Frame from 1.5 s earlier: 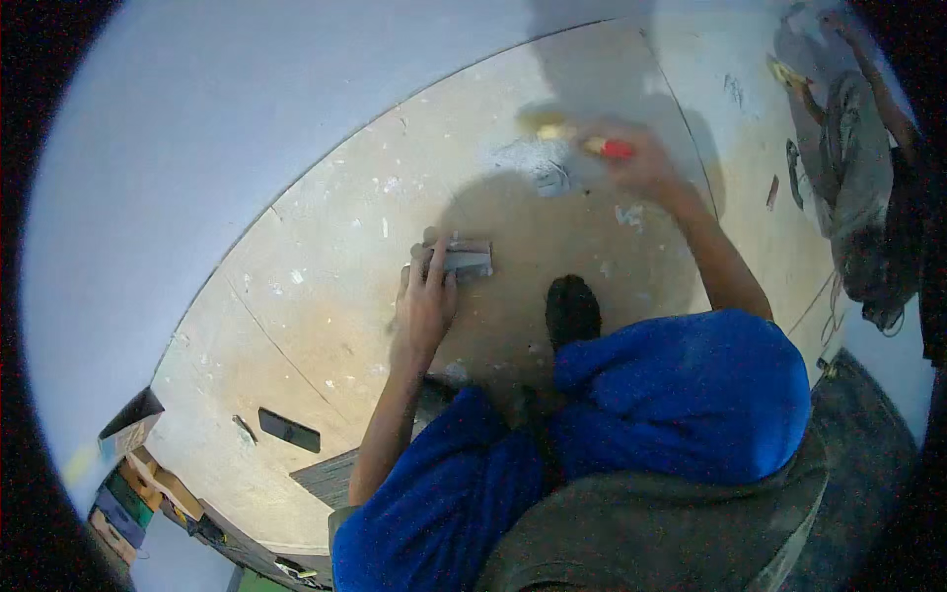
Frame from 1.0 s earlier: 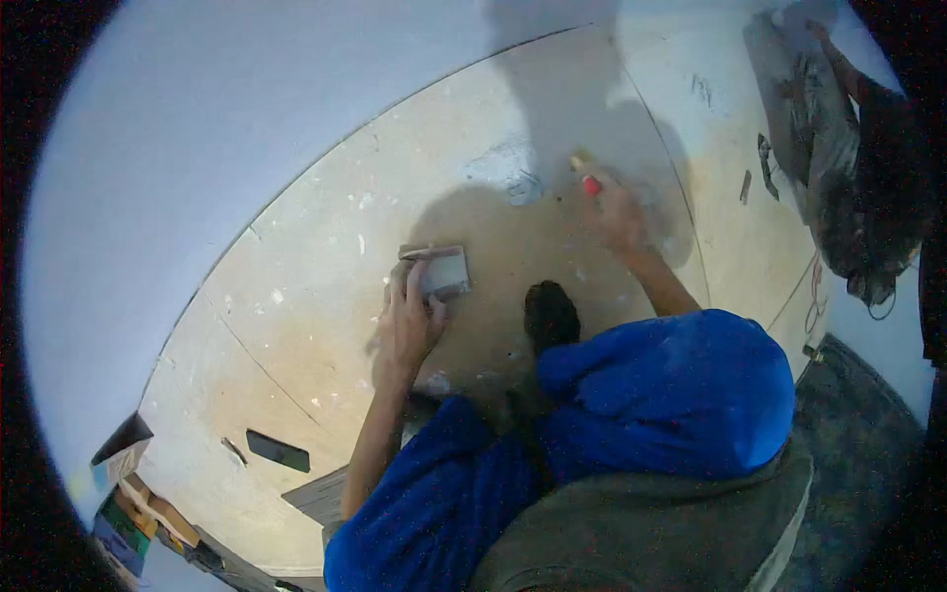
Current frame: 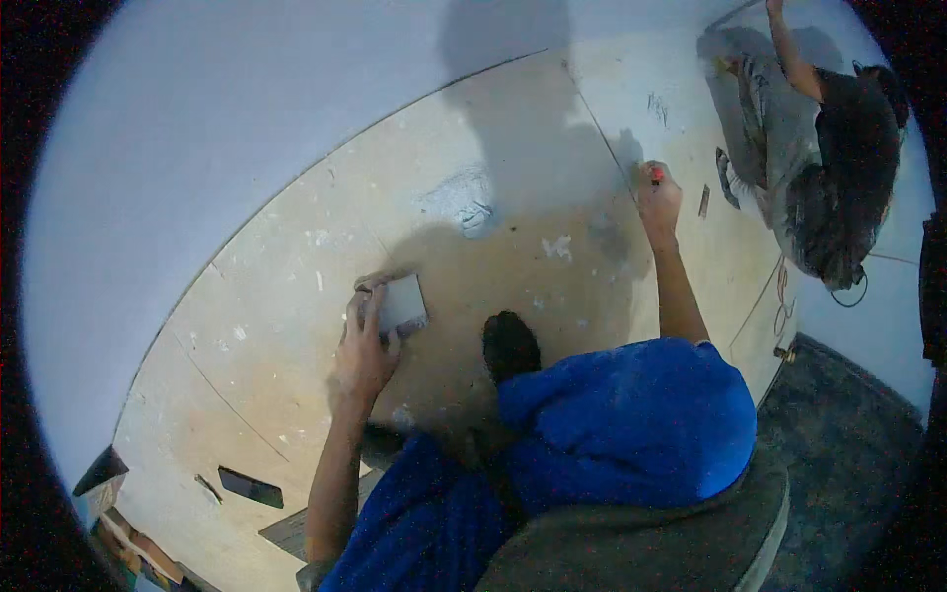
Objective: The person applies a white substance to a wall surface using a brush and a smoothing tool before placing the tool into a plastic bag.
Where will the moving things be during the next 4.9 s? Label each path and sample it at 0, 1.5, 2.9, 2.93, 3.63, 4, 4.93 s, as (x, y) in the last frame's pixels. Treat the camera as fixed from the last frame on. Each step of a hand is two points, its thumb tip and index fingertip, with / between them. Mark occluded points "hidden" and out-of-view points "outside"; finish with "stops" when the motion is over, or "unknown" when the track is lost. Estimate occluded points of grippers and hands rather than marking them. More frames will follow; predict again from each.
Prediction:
paintbrush with red-tipped handle: (651, 173) (554, 235) (643, 113) (632, 119) (583, 111) (568, 167) (612, 110)
left hand: (391, 335)/(377, 288) (403, 327)/(383, 285) (398, 341)/(376, 300) (397, 342)/(375, 300) (402, 362)/(382, 320) (411, 344)/(380, 315) (418, 331)/(383, 311)
right hand: (635, 169)/(640, 163) (559, 242)/(563, 243) (654, 126)/(651, 117) (644, 130)/(641, 121) (586, 124)/(588, 116) (574, 184)/(572, 173) (612, 113)/(612, 108)

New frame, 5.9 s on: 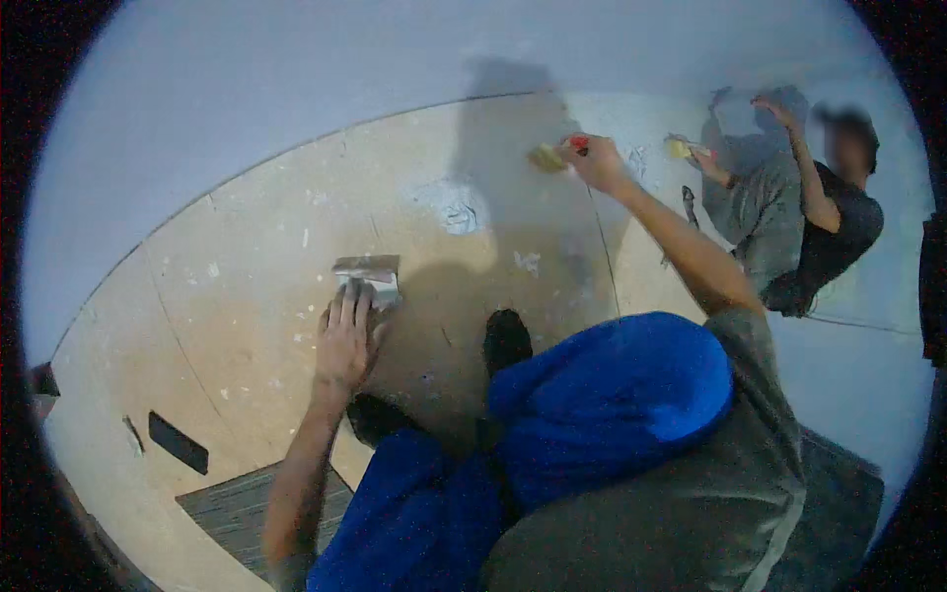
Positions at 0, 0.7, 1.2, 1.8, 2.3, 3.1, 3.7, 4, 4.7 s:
paintbrush with red-tipped handle: (561, 152) (557, 136) (507, 165) (499, 188) (459, 173) (460, 195) (466, 190) (515, 158) (451, 199)
folded grey sandpaper sheet: (368, 284) (362, 288) (363, 290) (361, 284) (353, 261) (347, 254) (385, 243) (410, 228) (406, 219)
left hand: (379, 325)/(362, 292) (367, 313)/(359, 302) (364, 318)/(357, 290) (360, 314)/(359, 281) (352, 278)/(355, 271) (358, 284)/(364, 255) (392, 281)/(406, 261) (415, 265)/(429, 245) (419, 261)/(431, 241)
right hand: (560, 151)/(568, 151) (556, 146)/(556, 140) (522, 180)/(520, 171) (510, 194)/(512, 181) (475, 185)/(466, 173) (485, 206)/(469, 201) (487, 197)/(477, 191) (527, 168)/(523, 163) (458, 217)/(455, 201)

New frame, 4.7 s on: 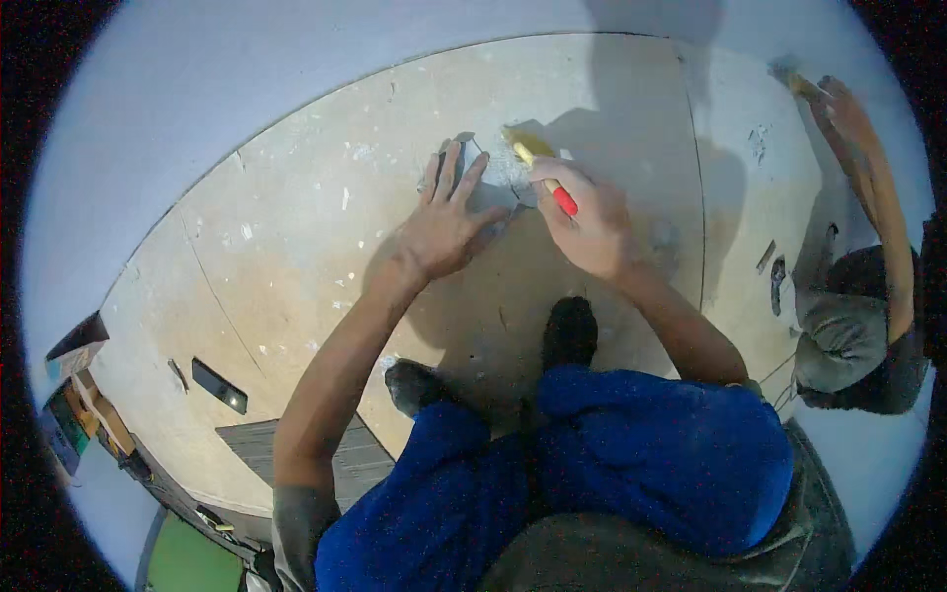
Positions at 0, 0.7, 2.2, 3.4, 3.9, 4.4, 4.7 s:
paintbrush with red-tipped handle: (537, 169) (504, 206) (590, 200) (567, 256) (561, 256) (573, 247) (575, 243)
folded grey sandpaper sheet: (479, 178) (473, 172) (457, 195) (455, 216) (462, 210) (467, 205) (468, 196)
pile of white paint scraps: (522, 185) hidden (520, 187) (493, 202) (493, 209) (511, 188) (498, 185)
left hand: (490, 230)/(508, 207) (490, 218)/(499, 194) (435, 207)/(433, 187) (445, 220)/(448, 197) (449, 212)/(461, 192) (456, 220)/(458, 189) (445, 203)/(454, 185)
right hand: (545, 192)/(542, 172) (513, 235)/(507, 215) (593, 216)/(590, 201) (494, 262)/(472, 225) (491, 263)/(483, 238) (510, 247)/(505, 225) (509, 244)/(507, 224)

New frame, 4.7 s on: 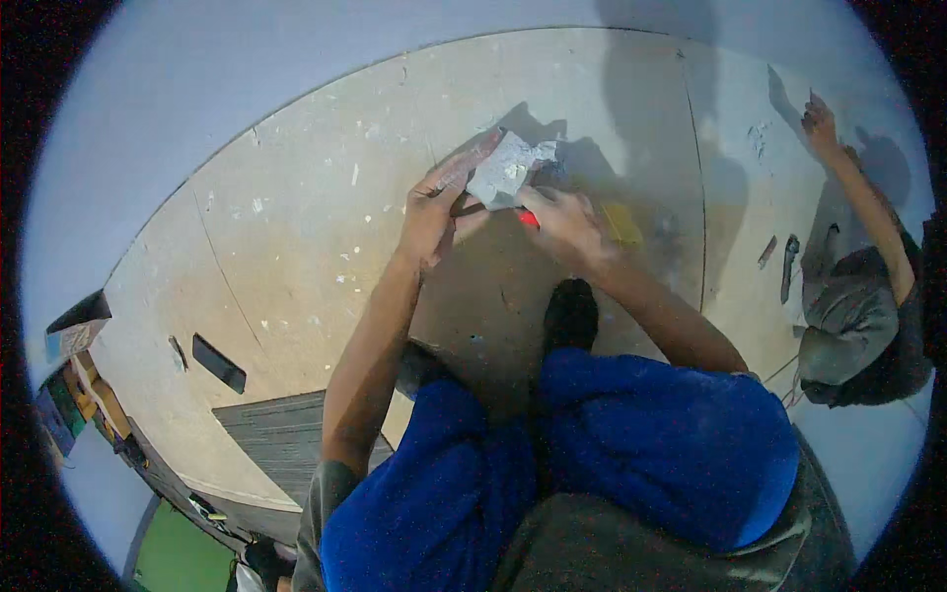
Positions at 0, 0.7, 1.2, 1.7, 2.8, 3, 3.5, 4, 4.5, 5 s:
paintbrush with red-tipped handle: (589, 221) (596, 208) (578, 210) (585, 226) (591, 210) (585, 214) (565, 226) (559, 220) (557, 232) (636, 163)
folded grey sandpaper sheet: (485, 170) (489, 158) (493, 160) (477, 175) (467, 181) (469, 183) (464, 185) (463, 182) (458, 179) (467, 182)
pile of white paint scraps: (513, 166) (511, 152) (512, 154) (529, 148) (524, 154) (515, 164) (513, 170) (511, 171) (516, 155) (521, 156)
left hand: (464, 175)/(472, 160) (463, 164)/(478, 149) (464, 164)/(477, 147) (448, 171)/(454, 161) (454, 173)/(457, 154) (452, 169)/(465, 154) (441, 166)/(446, 161) (443, 168)/(436, 150) (443, 165)/(433, 155) (458, 165)/(441, 161)
right hand: (524, 220)/(523, 200) (536, 210)/(516, 188) (534, 209)/(523, 191) (542, 216)/(534, 190) (528, 217)/(506, 173) (518, 223)/(500, 185) (509, 252)/(488, 212) (507, 250)/(485, 210) (524, 231)/(521, 196) (635, 151)/(639, 151)

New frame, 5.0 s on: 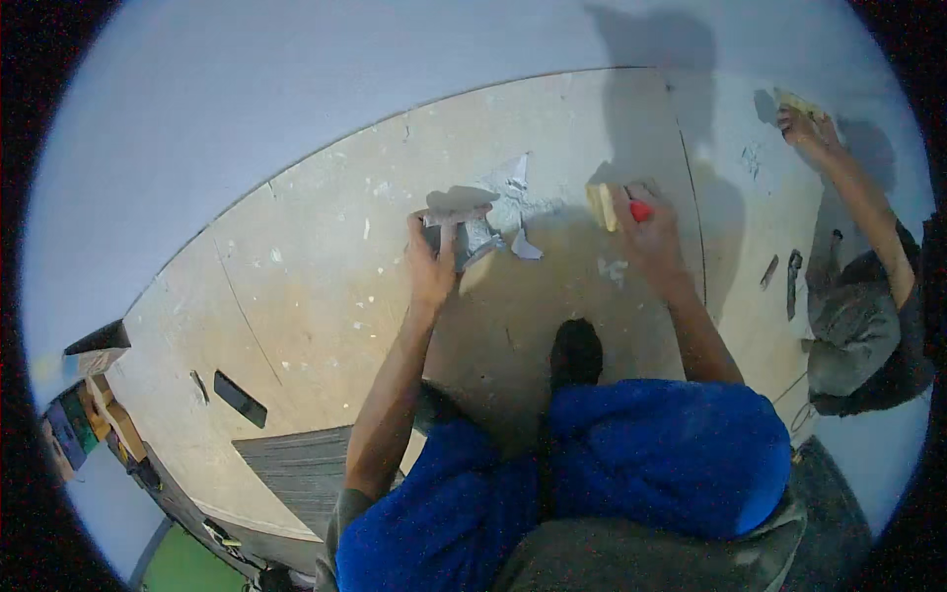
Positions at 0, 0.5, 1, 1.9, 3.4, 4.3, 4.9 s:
paintbrush with red-tipped handle: (616, 207) (570, 211) (566, 198) (469, 222) (507, 200) (547, 103) (597, 145)
folded grey sandpaper sheet: (460, 235) (468, 228) (463, 215) (449, 209) (435, 237) stops
pile of white paint scraps: (511, 212) (511, 212) (511, 212) hidden (486, 229) stops
left hand: (451, 221)/(436, 216) (453, 213)/(431, 210) (450, 204)/(421, 199) (448, 206)/(431, 203) (419, 224)/(401, 214) stops
right hand: (613, 196)/(618, 195) (556, 200)/(568, 202) (542, 190)/(552, 193) (464, 231)/(470, 224) (526, 231)/(512, 213) (552, 130)/(546, 117) (593, 165)/(591, 150)

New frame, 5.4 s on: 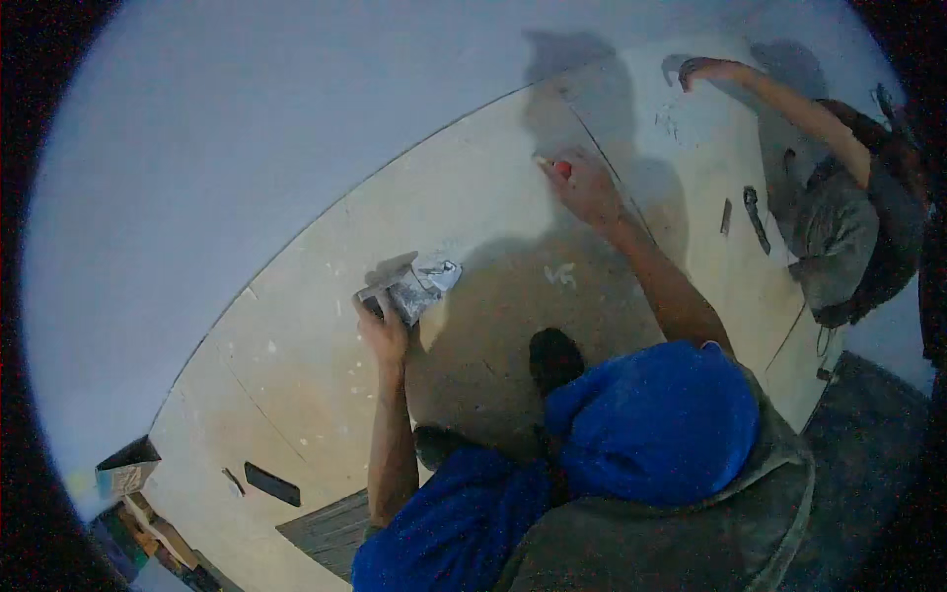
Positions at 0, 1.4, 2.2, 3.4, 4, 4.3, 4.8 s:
paintbrush with red-tipped handle: (553, 166) (463, 264) (504, 218) (420, 301) (473, 274) (461, 271) (448, 276)
right hand: (545, 176)/(550, 173) (463, 282)/(460, 271) (508, 223)/(510, 218) (430, 315)/(423, 307) (483, 275)/(483, 267) (469, 265)/(473, 258) (455, 271)/(458, 265)

